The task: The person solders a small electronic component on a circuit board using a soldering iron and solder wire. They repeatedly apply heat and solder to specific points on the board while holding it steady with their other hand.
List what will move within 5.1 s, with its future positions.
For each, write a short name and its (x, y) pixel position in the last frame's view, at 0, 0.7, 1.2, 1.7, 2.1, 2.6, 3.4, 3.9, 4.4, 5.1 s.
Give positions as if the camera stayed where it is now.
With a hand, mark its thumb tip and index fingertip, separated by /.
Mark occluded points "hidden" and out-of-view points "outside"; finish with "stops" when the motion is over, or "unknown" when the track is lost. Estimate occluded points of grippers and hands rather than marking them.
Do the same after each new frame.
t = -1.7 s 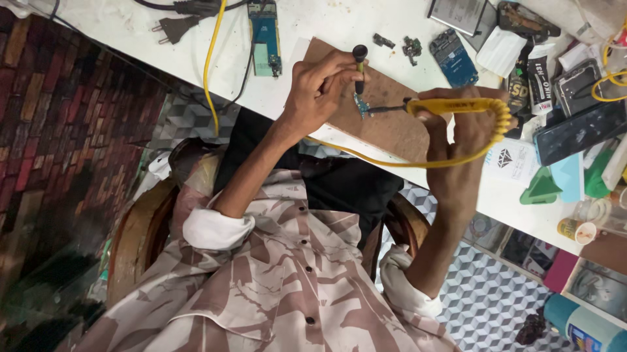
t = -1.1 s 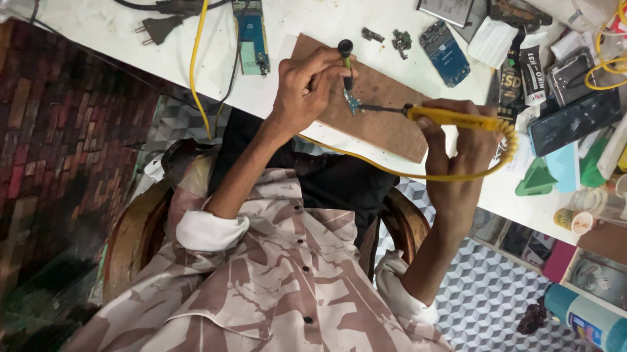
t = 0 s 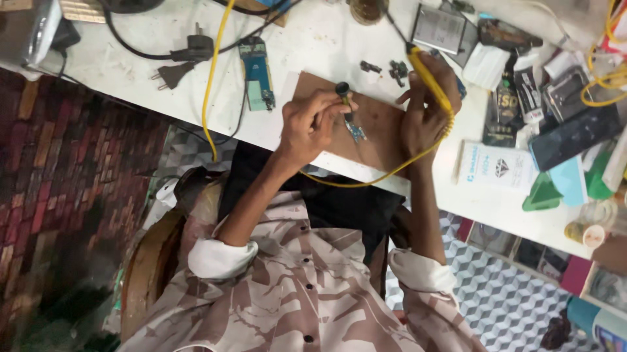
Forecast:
yellow soldering iron: (423, 70) (408, 62) (469, 108) (464, 103) (457, 107) (462, 123) (454, 136) (446, 132) stops
tiny blue circuit board: (355, 130) (355, 130) (355, 123) (359, 111) (358, 113) (352, 118) stops
left hand: (337, 102)/(344, 94) (342, 109)/(348, 98) (331, 98)/(331, 92) (343, 108)/(346, 102) (328, 99)/(331, 97) (331, 99)/(329, 98) (333, 99)/(340, 93) (335, 101)/(342, 97) stops
right hand: (420, 73)/(422, 55) (413, 72)/(405, 47) (478, 113)/(475, 98) (477, 107)/(468, 96) (467, 112)/(462, 100) (480, 132)/(465, 117) (480, 128)/(458, 133) (469, 121)/(448, 128) stops

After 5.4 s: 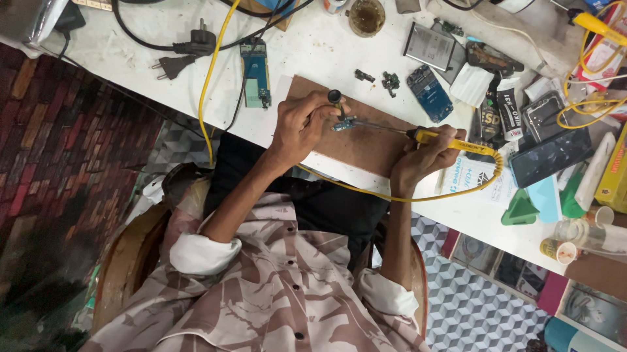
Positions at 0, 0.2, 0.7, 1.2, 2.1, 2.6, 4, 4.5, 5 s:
yellow soldering iron: (432, 138) (433, 139) (432, 139) (429, 139) (398, 86) (418, 79) (419, 107) (452, 153) (464, 159)
small black and green screwdriver: (338, 106) (339, 105) (339, 105) (336, 102) (336, 103) (337, 102) (337, 98) (333, 94) (358, 84)
left hand: (331, 104)/(339, 99) (328, 104)/(338, 98) (327, 103)/(338, 99) (330, 103)/(338, 97) (321, 104)/(333, 95) (326, 103)/(334, 96) (328, 98)/(336, 91) (326, 92)/(331, 84) (346, 85)/(353, 77)
right hand: (457, 132)/(434, 135) (456, 132)/(434, 135) (452, 132)/(435, 136) (451, 130)/(431, 136) (385, 73)/(396, 82) (399, 69)/(410, 94) (419, 91)/(420, 103) (470, 150)/(450, 146) (484, 163)/(469, 153)

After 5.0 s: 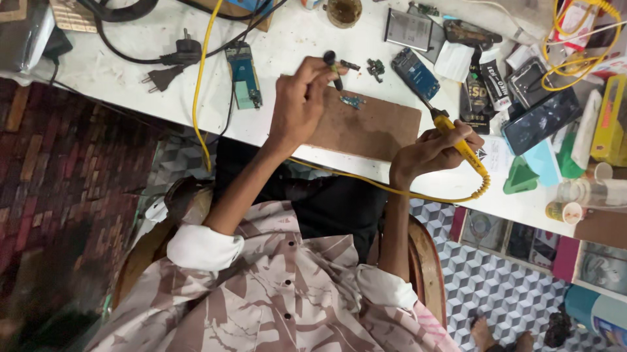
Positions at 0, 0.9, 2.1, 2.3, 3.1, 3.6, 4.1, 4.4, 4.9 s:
yellow soldering iron: (450, 131) (449, 134) (446, 133) (445, 132) (444, 134) (438, 131) stops
small black and green screwdriver: (334, 70) (340, 82) (350, 85) (334, 85) (328, 92) (331, 98) (319, 79) (315, 84) (327, 92)
tiny blue circuit board: (351, 101) (353, 108) (354, 116) (350, 115) (334, 115) (331, 114) stops
left hand: (323, 73)/(328, 64) (333, 86)/(340, 86) (339, 85)/(344, 82) (327, 85)/(330, 82) (324, 94)/(325, 90) (327, 98)/(326, 97) (310, 80)/(316, 77) (307, 84)/(311, 82) (323, 92)/(325, 90)
right hand: (469, 131)/(455, 125) (472, 134)/(449, 130) (467, 132)/(446, 130) (466, 132)/(447, 128) (464, 133)/(444, 130) (460, 130)/(441, 129) (459, 130)/(437, 128) (460, 130)/(439, 128) (456, 125)/(436, 127)

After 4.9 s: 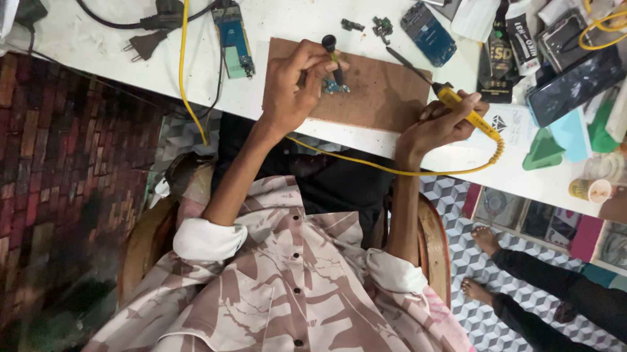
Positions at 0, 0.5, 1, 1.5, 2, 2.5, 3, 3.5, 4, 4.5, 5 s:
yellow soldering iron: (455, 103) (435, 0) outside outside outside outside outside (455, 90) (443, 92) stops
small black and green screwdriver: (334, 60) (295, 32) (295, 36) (293, 31) (311, 51) (299, 38) (297, 40) (298, 42) (301, 43) (308, 48) (309, 49)
left hand: (329, 59)/(332, 57) (293, 32)/(297, 34) (291, 38)/(299, 35) (291, 35)/(302, 31) (306, 48)/(319, 49) (291, 35)/(309, 34) (293, 37)/(309, 42) (294, 36)/(310, 41) (295, 42)/(316, 46) (306, 47)/(319, 45) (304, 48)/(319, 50)
right hand: (479, 98)/(456, 100) outside outside outside outside outside outside (485, 79)/(457, 89) (474, 83)/(451, 86) (465, 78)/(437, 92) (467, 79)/(438, 92)

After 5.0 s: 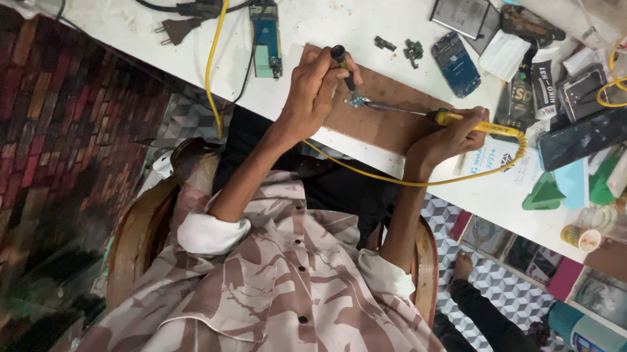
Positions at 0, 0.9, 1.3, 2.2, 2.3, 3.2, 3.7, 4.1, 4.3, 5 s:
yellow soldering iron: (456, 120) (449, 95) (426, 80) (416, 95) (436, 112) (449, 28) (441, 22) (430, 23) (429, 26) (485, 87)
left hand: (340, 66)/(353, 69) (346, 64)/(355, 69) (339, 67)/(353, 58) (342, 69)/(354, 65) (341, 70)/(353, 67) (333, 82)/(351, 73) (335, 71)/(348, 73) (337, 73)/(349, 73) stops
right hand: (484, 113)/(454, 120) (471, 71)/(450, 99) (424, 71)/(424, 53) (416, 86)/(418, 95) (454, 95)/(429, 109) (447, 30)/(449, 19) (439, 28)/(434, 10) (426, 29)/(426, 14) (427, 29)/(427, 14) (520, 88)/(504, 75)

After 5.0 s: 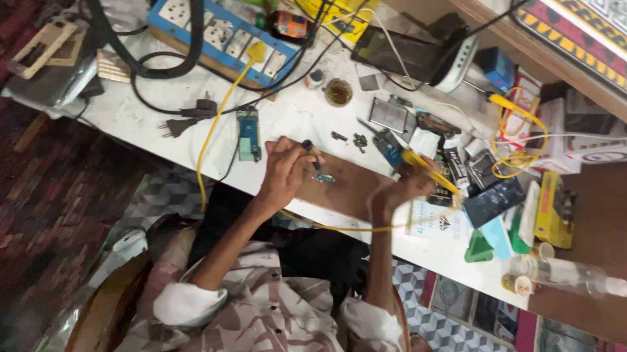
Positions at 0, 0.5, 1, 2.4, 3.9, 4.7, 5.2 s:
yellow soldering iron: (415, 161) (409, 192) (406, 191) (406, 192) (392, 177) (374, 186) (361, 191)
left hand: (309, 152)/(317, 154) (307, 154)/(321, 152) (308, 154)/(321, 151) (310, 157)/(320, 153) (318, 163)/(323, 160) stops
right hand: (438, 162)/(426, 153) (432, 185)/(413, 188) (430, 185)/(413, 188) (428, 186)/(413, 189) (402, 159)/(395, 171) (373, 178)/(375, 180) (359, 190)/(356, 187)

